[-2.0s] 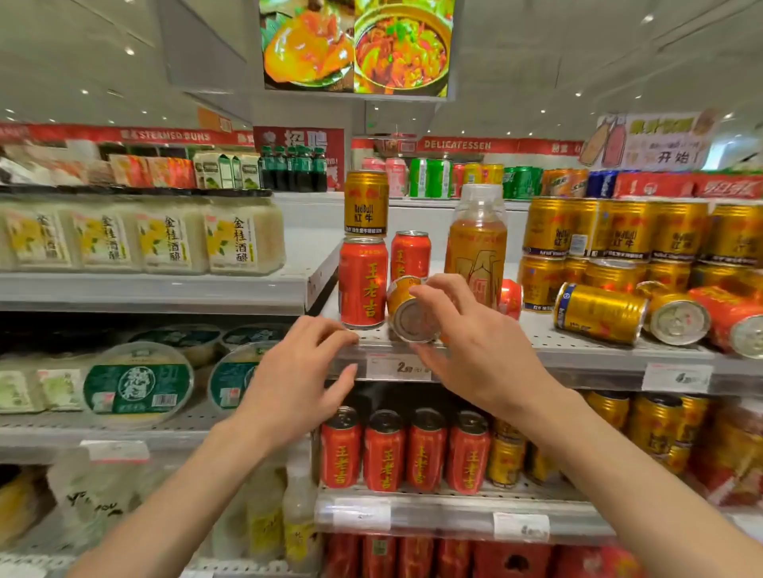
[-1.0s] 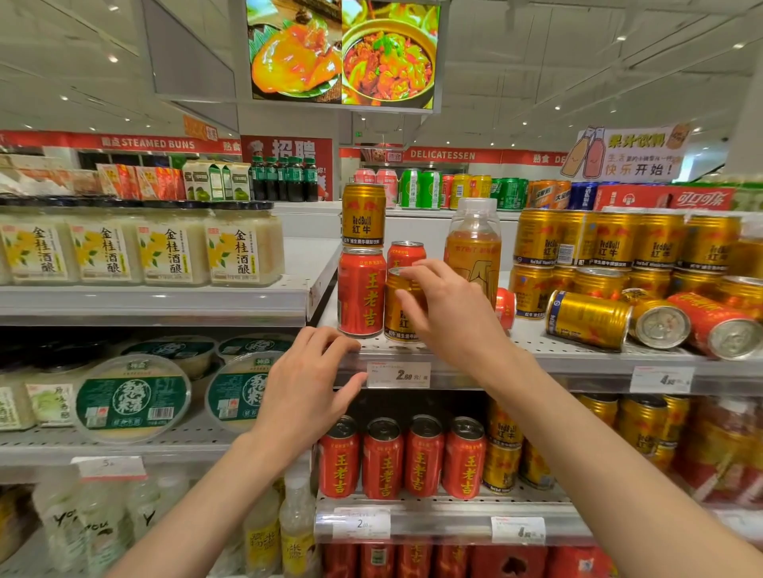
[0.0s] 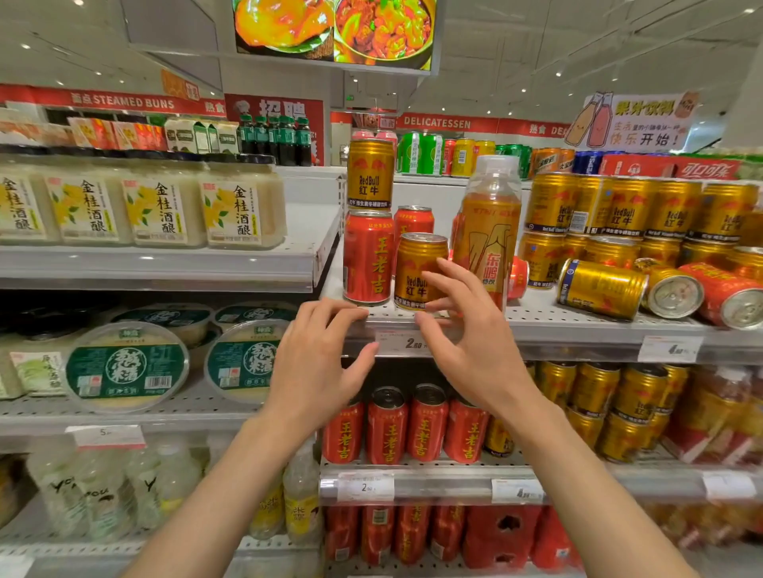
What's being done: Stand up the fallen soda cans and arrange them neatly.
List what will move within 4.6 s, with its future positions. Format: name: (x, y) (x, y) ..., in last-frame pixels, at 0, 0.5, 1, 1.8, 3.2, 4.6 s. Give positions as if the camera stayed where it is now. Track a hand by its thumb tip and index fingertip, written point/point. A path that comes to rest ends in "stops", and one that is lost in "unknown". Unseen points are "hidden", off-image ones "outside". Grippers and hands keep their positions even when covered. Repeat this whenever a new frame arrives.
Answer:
red Wanglaoji can: (516, 278) (516, 278) (516, 278) (508, 276) (516, 264) (518, 261)
left hand: (373, 346)/(361, 315) (390, 387)/(385, 362) (477, 361)/(467, 338) (461, 336)/(442, 320) (495, 311)/(445, 324) (613, 431)/(606, 410)
right hand: (416, 313)/(422, 269) (517, 397)/(516, 375) (604, 355)/(600, 340) (502, 292)/(510, 246) (521, 240)/(535, 206) (702, 435)/(691, 409)

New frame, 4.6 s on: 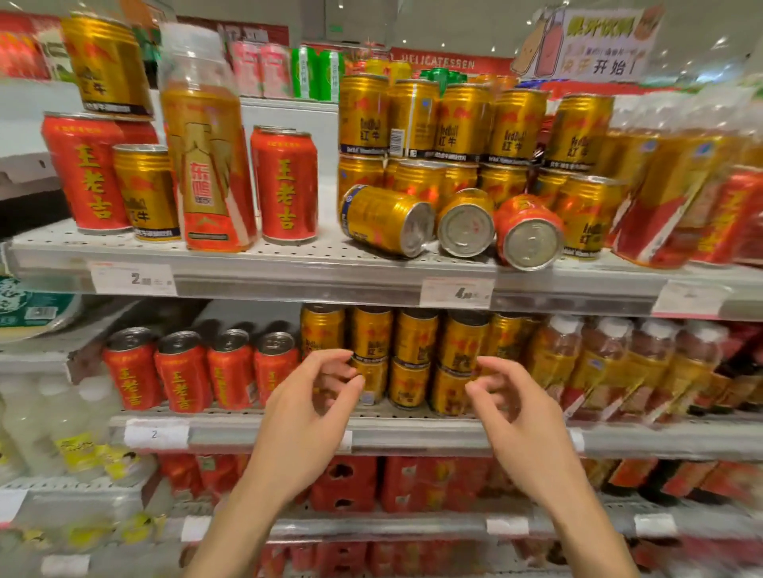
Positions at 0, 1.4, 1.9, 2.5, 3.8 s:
gold Red Bull can: (386, 220) (385, 219) (388, 192) (362, 200) (364, 200)
left hand: (358, 381)/(357, 358) (359, 275)/(339, 255) (362, 274)/(340, 254) (372, 271)/(342, 256) (395, 273)/(350, 258)
right hand: (471, 386)/(475, 359) (391, 250)/(414, 199) (388, 195)/(394, 147) (375, 188)/(361, 156) (467, 245)/(438, 179)

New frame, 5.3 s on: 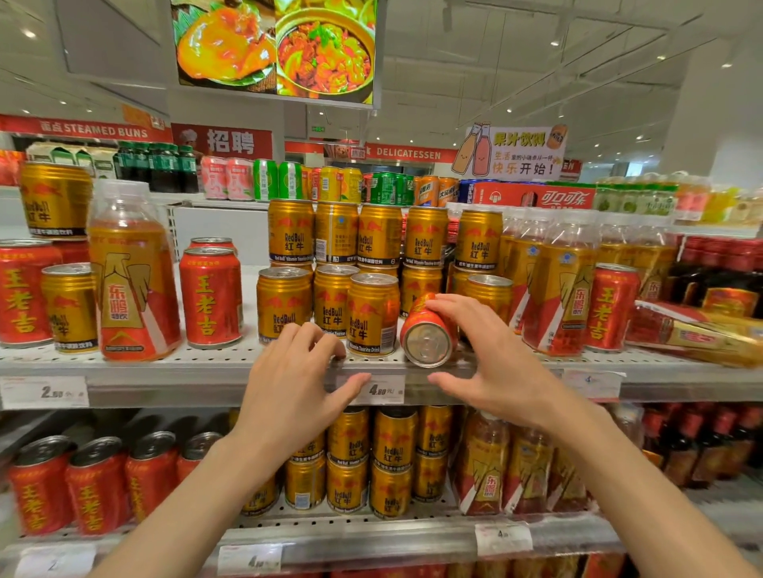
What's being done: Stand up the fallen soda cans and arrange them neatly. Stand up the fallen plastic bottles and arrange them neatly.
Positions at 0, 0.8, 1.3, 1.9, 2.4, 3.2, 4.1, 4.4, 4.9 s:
red Wanglaoji can: (430, 331) (428, 308) (422, 302) (416, 297) stops
Dongpeng amber plastic bottle: (701, 334) (701, 334) (701, 334) (701, 334) (701, 334) (701, 334) (704, 335) (700, 326) (652, 288)
left hand: (366, 378)/(338, 363) (368, 376)/(339, 361) (367, 377)/(339, 361) (347, 400)/(340, 368) (358, 509)/(357, 493) (615, 432)/(611, 419) (658, 380)/(653, 361) (649, 379)/(637, 361) (647, 379)/(639, 365)
right hand: (427, 375)/(426, 301) (426, 280)/(450, 242) (415, 308)/(451, 259) (421, 366)/(427, 338) (483, 521)/(486, 496) (673, 440)/(664, 423) outside outside (709, 251)/(707, 228)

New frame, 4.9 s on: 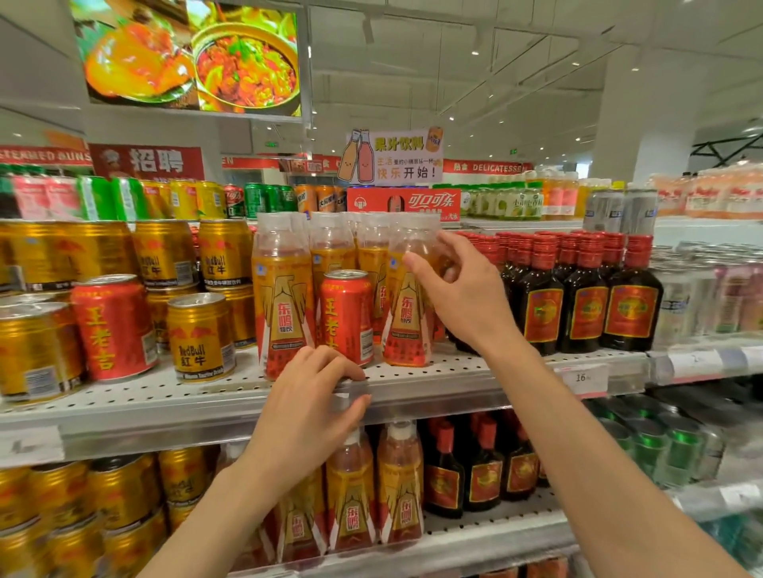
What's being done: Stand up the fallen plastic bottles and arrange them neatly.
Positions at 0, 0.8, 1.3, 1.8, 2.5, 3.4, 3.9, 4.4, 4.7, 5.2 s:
red Wanglaoji can: (347, 317) (347, 317) (347, 317) (348, 318) (396, 341) (259, 477) outside outside outside outside
Dongpeng amber plastic bottle: (284, 296) (284, 296) (284, 296) (286, 296) (311, 298) (305, 295) stops
left hand: (370, 398)/(362, 383) (372, 398)/(362, 380) (302, 373)/(295, 355) (286, 369)/(262, 340) (316, 387)/(306, 350) (181, 548)/(173, 483) outside outside outside outside
right hand: (411, 251)/(436, 225) (406, 315)/(440, 270) (412, 343)/(415, 320) (333, 310)/(358, 277) (407, 321)/(443, 330) (261, 462)/(299, 462) outside outside outside outside

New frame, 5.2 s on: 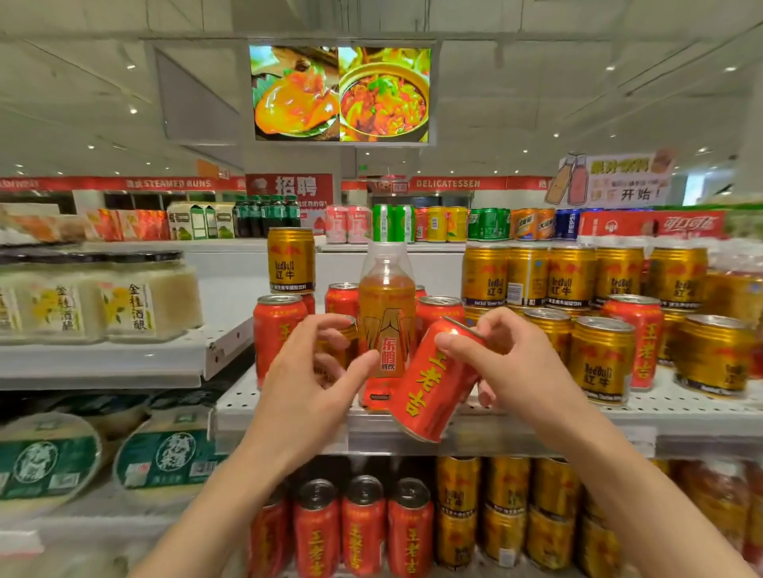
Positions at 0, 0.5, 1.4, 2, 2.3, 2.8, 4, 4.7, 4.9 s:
red Wanglaoji can: (436, 379) (461, 379) (384, 346) stops
Dongpeng amber plastic bottle: (386, 324) (386, 328) (305, 366) (320, 411) (362, 473) (665, 517) outside outside outside
left hand: (379, 356)/(358, 324) (419, 307)/(370, 262) (317, 344)/(281, 290) (309, 387)/(286, 351) (360, 455)/(333, 409) (663, 492)/(630, 455) outside outside outside
right hand: (442, 331)/(479, 339) (462, 332)/(501, 335) (374, 324)/(384, 297) (330, 499)/(345, 429) (382, 570)/(393, 487) outside/(726, 531) outside outside outside

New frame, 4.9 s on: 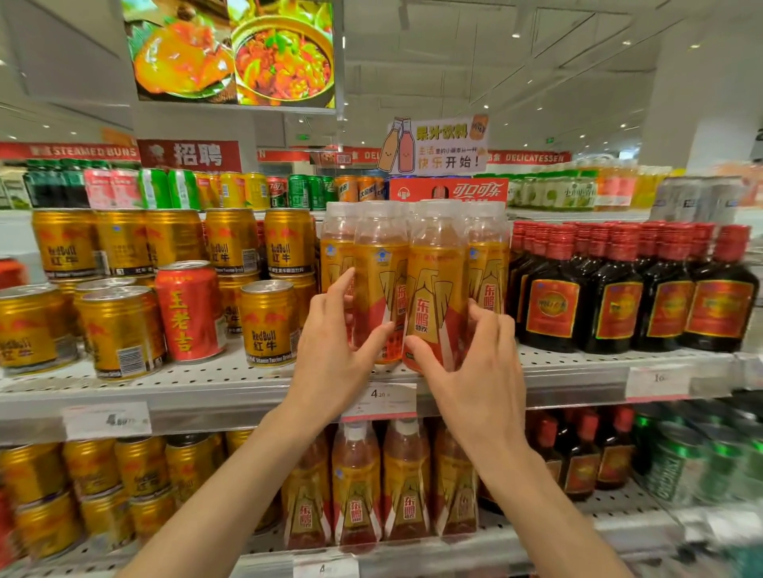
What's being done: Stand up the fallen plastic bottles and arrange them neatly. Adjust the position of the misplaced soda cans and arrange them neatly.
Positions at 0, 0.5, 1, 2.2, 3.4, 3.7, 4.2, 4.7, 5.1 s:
red Wanglaoji can: (191, 311) (191, 311) (191, 311) (190, 311) (127, 409) (86, 433) outside outside outside
left hand: (392, 320)/(348, 261) (368, 347)/(353, 302) (285, 416)/(277, 391) (114, 358)/(106, 332) (33, 476)/(45, 397) outside outside outside outside
right hand: (410, 338)/(470, 302) (449, 367)/(457, 346) (404, 419)/(402, 416) (146, 300)/(180, 278) (76, 382)/(138, 386) (38, 407)/(96, 416) outside/(5, 384) outside outside

